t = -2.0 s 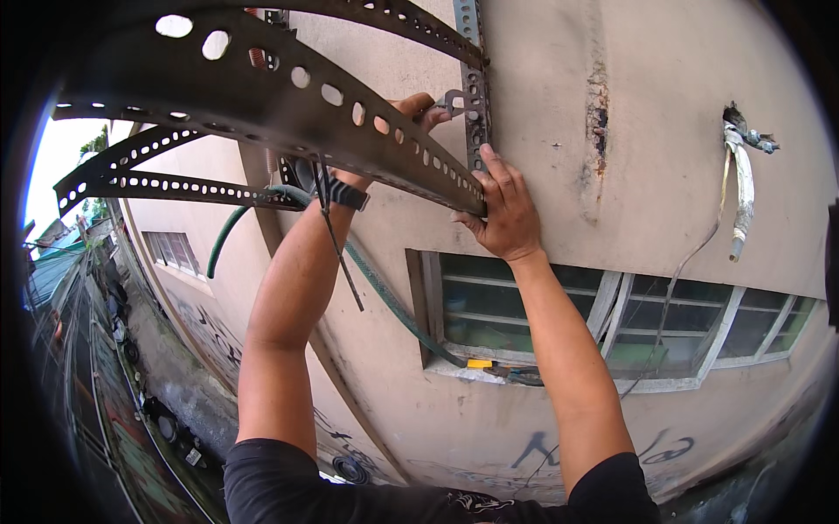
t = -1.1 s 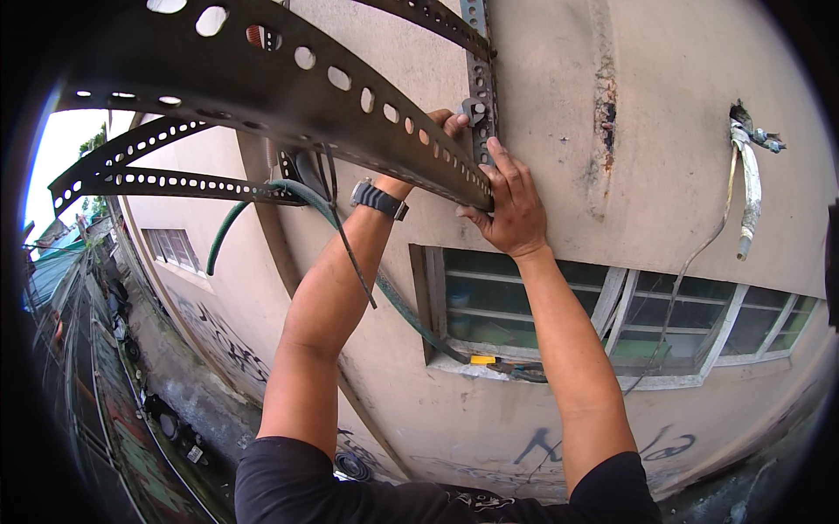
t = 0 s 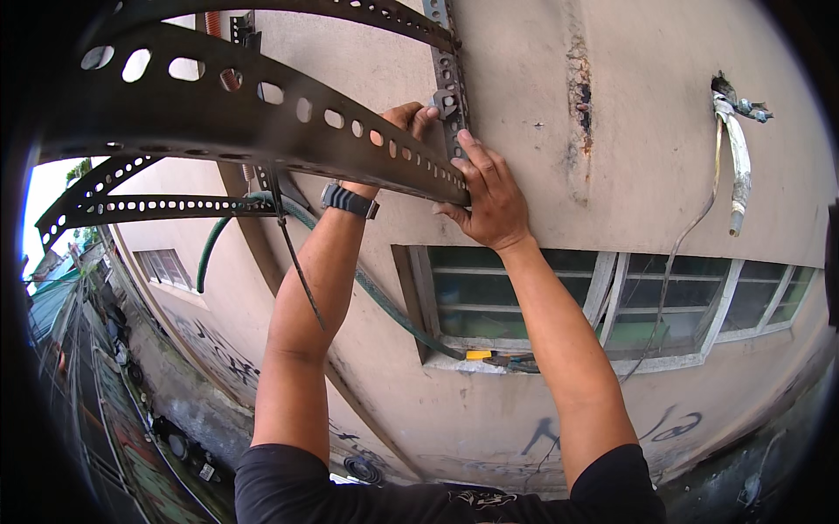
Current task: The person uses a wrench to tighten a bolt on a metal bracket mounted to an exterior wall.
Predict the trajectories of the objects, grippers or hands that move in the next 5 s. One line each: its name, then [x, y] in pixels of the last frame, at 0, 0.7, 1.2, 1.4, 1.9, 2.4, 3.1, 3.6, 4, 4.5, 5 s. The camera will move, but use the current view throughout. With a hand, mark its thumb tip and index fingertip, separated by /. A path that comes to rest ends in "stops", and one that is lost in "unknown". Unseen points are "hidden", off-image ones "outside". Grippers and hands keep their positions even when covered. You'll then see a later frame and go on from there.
silver adjustable wrench: [439, 107] [406, 106] [451, 115] [445, 114] [451, 109] [441, 107] [440, 112] [444, 109] [438, 105] [426, 120] [439, 115]
left hand: [438, 106]/[426, 121] [399, 108]/[397, 118] [441, 118]/[437, 132] [444, 114]/[441, 132] [455, 110]/[448, 138] [422, 111]/[426, 113] [444, 125]/[435, 125] [442, 112]/[437, 120] [440, 103]/[433, 105] [419, 131]/[411, 130] [435, 126]/[429, 129]

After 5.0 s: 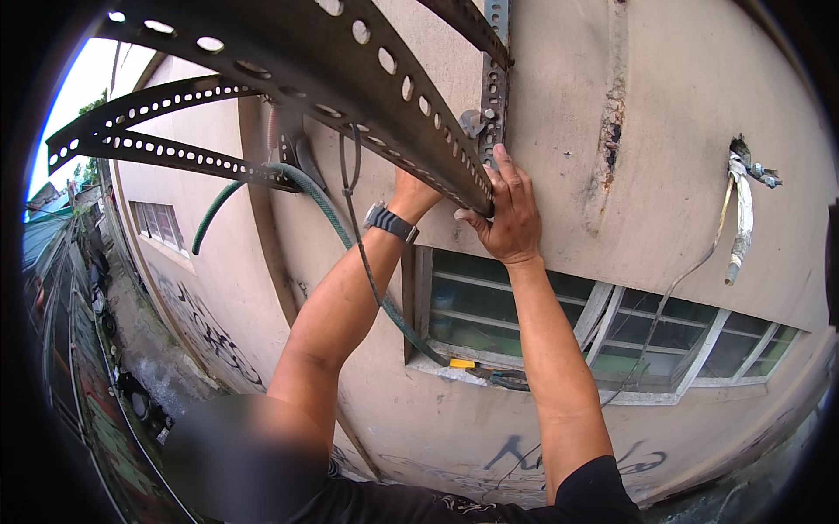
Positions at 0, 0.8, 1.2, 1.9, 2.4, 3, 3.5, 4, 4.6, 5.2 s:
silver adjustable wrench: [469, 126] [472, 108] [472, 124] [477, 122] [481, 119] [469, 120] [479, 122] [481, 114] [467, 118] [477, 117]
left hand: [465, 136]/[456, 137] [464, 110]/[456, 103] [464, 133]/[454, 135] [478, 133]/[467, 134] [478, 126]/[465, 127] [469, 133]/[459, 129] [478, 132]/[469, 133] [469, 123]/[452, 116] [470, 136]/[456, 133] [480, 127]/[464, 123]

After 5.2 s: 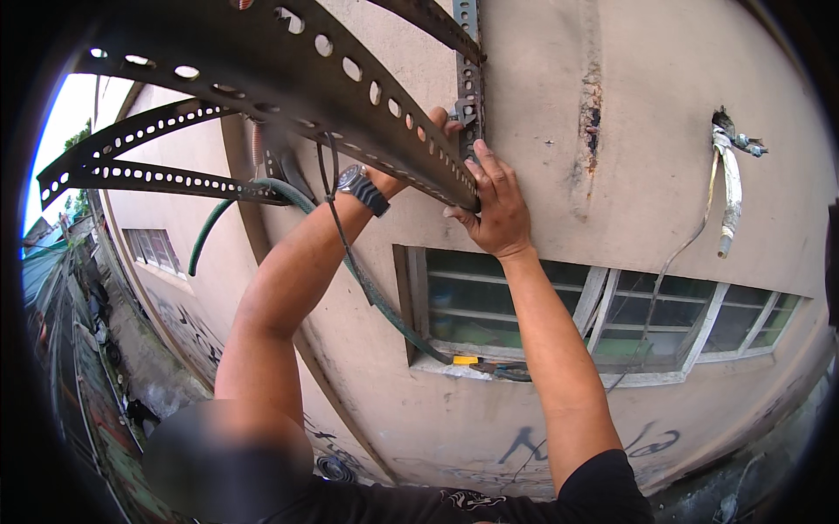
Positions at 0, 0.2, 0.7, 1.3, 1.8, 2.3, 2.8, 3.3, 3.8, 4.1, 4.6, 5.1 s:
silver adjustable wrench: [456, 114] [447, 109] [443, 128] hidden hidden hidden outside outside [401, 174] [436, 366] [420, 417] [429, 413]
left hand: [460, 124]/[444, 122] [434, 123]/[423, 114] [437, 157]/[434, 144] [410, 120]/[406, 121] outside outside outside [452, 3]/outside [416, 155]/[432, 159] [444, 356]/[460, 356] [427, 411]/[431, 418] [420, 399]/[439, 394]
right hand: [447, 209]/[474, 160] [438, 215]/[464, 163] [445, 210]/[473, 160] [445, 209]/[472, 161] [444, 210]/[471, 164] [440, 213]/[467, 168] [488, 130]/[502, 102] [466, 33]/outside [476, 36]/outside [507, 45]/[490, 16] [516, 140]/[532, 120] [422, 417]/[432, 389]

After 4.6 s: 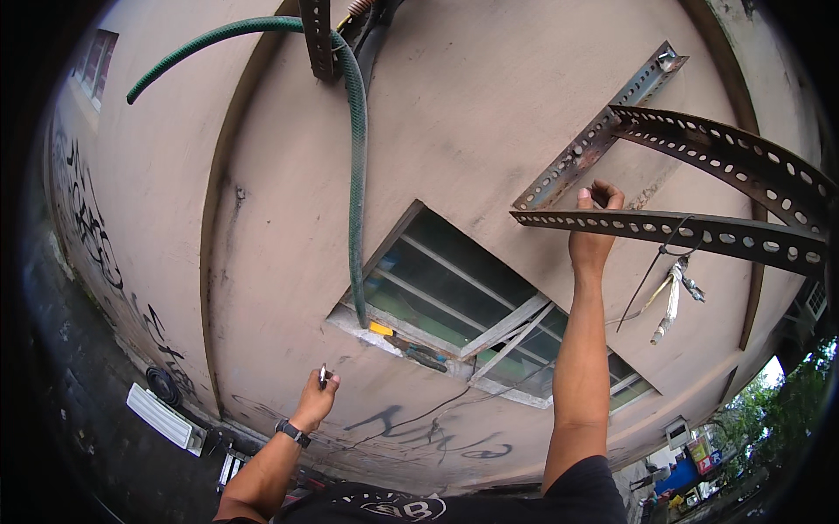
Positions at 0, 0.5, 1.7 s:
silver adjustable wrench: [323, 377] [353, 381] [680, 239]
left hand: [335, 374]/[332, 380] [348, 365]/[363, 362] [510, 195]/[500, 180]
right hand: [579, 191]/[595, 184] [350, 386]/[357, 355] [677, 240]/[668, 238]

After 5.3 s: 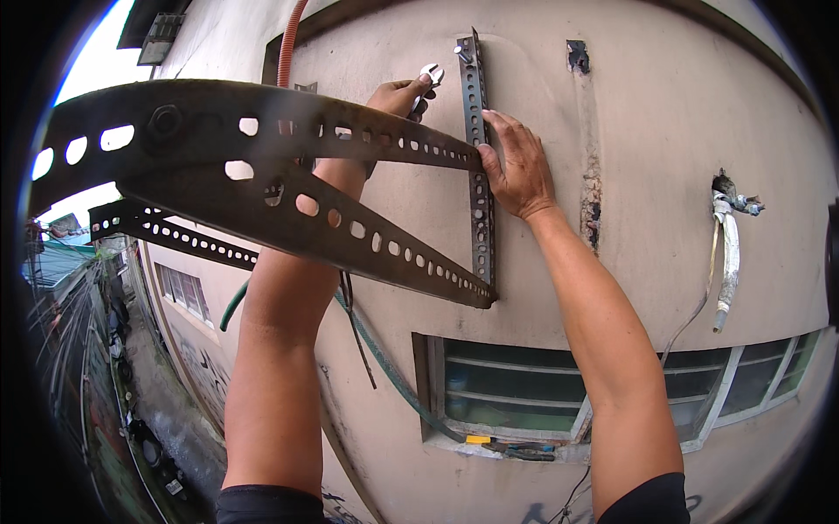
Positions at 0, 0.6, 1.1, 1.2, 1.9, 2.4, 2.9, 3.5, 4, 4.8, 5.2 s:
silver adjustable wrench: [425, 85] [440, 66] [433, 61] [434, 60] [439, 49] [449, 64] [439, 62] [439, 40] [441, 69] [429, 38] [438, 58]
left hand: [428, 76]/[429, 98] [446, 52]/[452, 70] [443, 51]/[441, 69] [446, 52]/[443, 70] [451, 49]/[434, 59] [455, 59]/[448, 71] [447, 55]/[445, 75] [441, 41]/[437, 39] [446, 63]/[445, 77] [437, 44]/[428, 51] [448, 58]/[446, 70]
right hand: [481, 145]/[488, 109] [483, 152]/[483, 128] [480, 154]/[479, 130] [481, 154]/[480, 130] [481, 156]/[480, 130] [463, 71]/[458, 47] [466, 72]/[461, 53] [467, 72]/[460, 53] [468, 70]/[462, 51] [476, 72]/[465, 53] [469, 72]/[460, 52]

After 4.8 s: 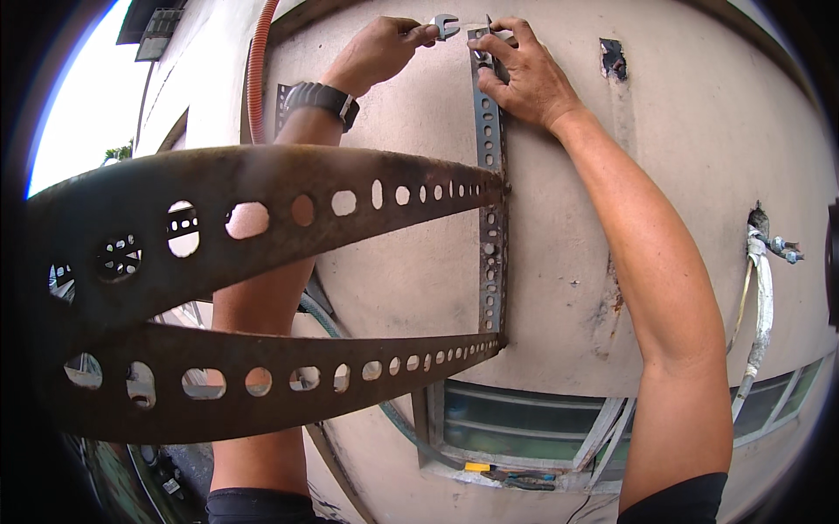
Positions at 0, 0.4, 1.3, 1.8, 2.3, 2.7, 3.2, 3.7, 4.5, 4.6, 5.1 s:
silver adjustable wrench: [430, 30] [441, 54] [437, 45] [442, 57] [449, 62] [445, 59] [441, 42] [448, 61] [443, 48] [446, 47] [460, 59]
left hand: [440, 37]/[429, 45] [454, 54]/[451, 69] [438, 47]/[429, 42] [441, 57]/[441, 70] [454, 61]/[453, 83] [451, 60]/[444, 73] [434, 42]/[435, 37] [451, 68]/[452, 79] [440, 52]/[438, 46] [440, 50]/[439, 44] [460, 66]/[458, 78]

